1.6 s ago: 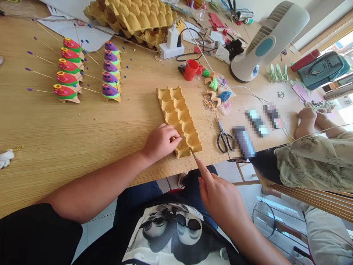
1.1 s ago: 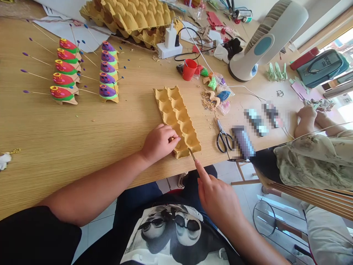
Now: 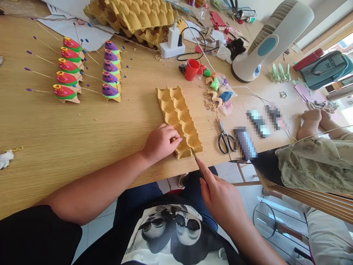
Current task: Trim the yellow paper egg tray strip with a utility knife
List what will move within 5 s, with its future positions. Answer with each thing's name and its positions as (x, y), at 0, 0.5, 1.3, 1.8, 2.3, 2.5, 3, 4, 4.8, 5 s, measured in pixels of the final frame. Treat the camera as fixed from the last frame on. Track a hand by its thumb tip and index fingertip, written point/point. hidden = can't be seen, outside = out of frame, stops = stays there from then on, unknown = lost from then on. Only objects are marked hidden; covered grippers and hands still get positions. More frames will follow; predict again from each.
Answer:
utility knife: (197, 161) (197, 161) (196, 159) (202, 165) (197, 159) (197, 160) (197, 159) (198, 153) (193, 148) (192, 149)
right hand: (205, 180)/(199, 160) (204, 181)/(199, 160) (204, 181)/(198, 159) (213, 189)/(205, 166) (207, 180)/(200, 159) (206, 180)/(200, 159) (206, 180)/(199, 159) (200, 165)/(198, 147) (197, 162)/(193, 144) (197, 163)/(193, 145)

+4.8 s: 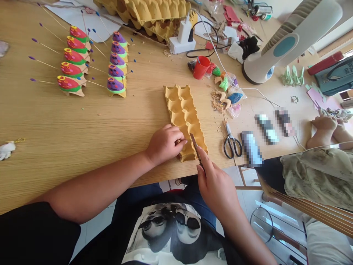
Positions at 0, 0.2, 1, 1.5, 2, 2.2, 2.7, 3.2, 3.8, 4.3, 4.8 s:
utility knife: (197, 152) (197, 152) (196, 152) (194, 145) (196, 149) (195, 143) (197, 150) (196, 150) (197, 154) (196, 153) (199, 159)
right hand: (201, 167)/(198, 148) (200, 168)/(198, 148) (199, 166)/(198, 146) (198, 166)/(196, 146) (200, 168)/(198, 147) (200, 167)/(198, 146) (202, 170)/(198, 149) (202, 174)/(199, 152) (203, 176)/(199, 154) (203, 179)/(200, 156) (208, 182)/(203, 159)

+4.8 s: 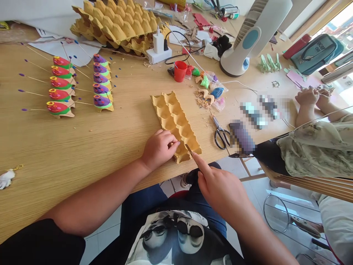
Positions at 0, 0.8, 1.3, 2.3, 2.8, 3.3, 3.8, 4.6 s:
utility knife: (191, 153) (190, 150) (190, 149) (184, 141) (186, 145) (183, 141) (188, 148) (189, 148)
right hand: (203, 173)/(195, 153) (197, 167)/(191, 148) (198, 167)/(192, 147) (193, 160)/(187, 143) (194, 165)/(189, 147) (193, 163)/(188, 144) (195, 165)/(189, 146) (196, 167)/(190, 147)

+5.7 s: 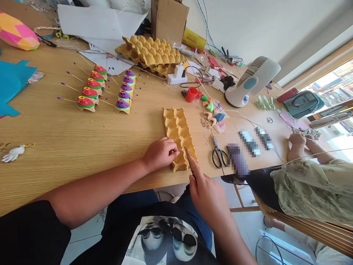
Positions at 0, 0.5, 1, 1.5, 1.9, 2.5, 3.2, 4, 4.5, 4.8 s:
utility knife: (189, 158) (185, 152) (185, 153) (187, 157) (187, 156) (188, 160) (193, 166) (190, 163) (188, 159) (187, 156)
right hand: (194, 177)/(191, 157) (189, 173)/(188, 154) (189, 173)/(188, 154) (189, 174)/(188, 156) (190, 176)/(189, 158) (193, 183)/(190, 163) (197, 184)/(193, 164) (195, 180)/(191, 161) (193, 179)/(190, 159) (192, 176)/(189, 157)

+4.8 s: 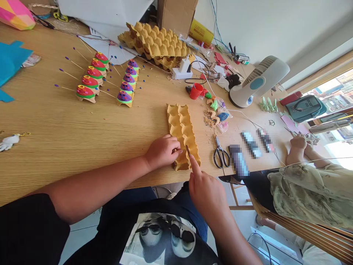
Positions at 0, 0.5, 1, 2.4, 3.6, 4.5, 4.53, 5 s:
utility knife: (189, 155) (190, 157) (187, 149) (190, 156) (187, 150) (192, 162) stops
right hand: (194, 175)/(191, 156) (192, 177)/(191, 157) (192, 172)/(191, 153) (193, 174)/(192, 154) (192, 172)/(190, 153) (198, 186)/(195, 165) (199, 186)/(195, 165) (197, 179)/(194, 160)

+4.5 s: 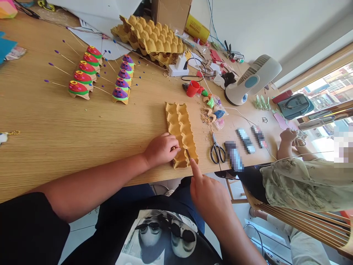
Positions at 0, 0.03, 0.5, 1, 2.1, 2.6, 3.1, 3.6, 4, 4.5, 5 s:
utility knife: (190, 158) (190, 158) (191, 158) (190, 158) (186, 150) (186, 149) (188, 154) (186, 149) (186, 151) (185, 147) (187, 152)
right hand: (197, 181)/(193, 161) (197, 181)/(194, 162) (196, 175)/(192, 157) (195, 177)/(192, 157) (191, 171)/(189, 152) stops

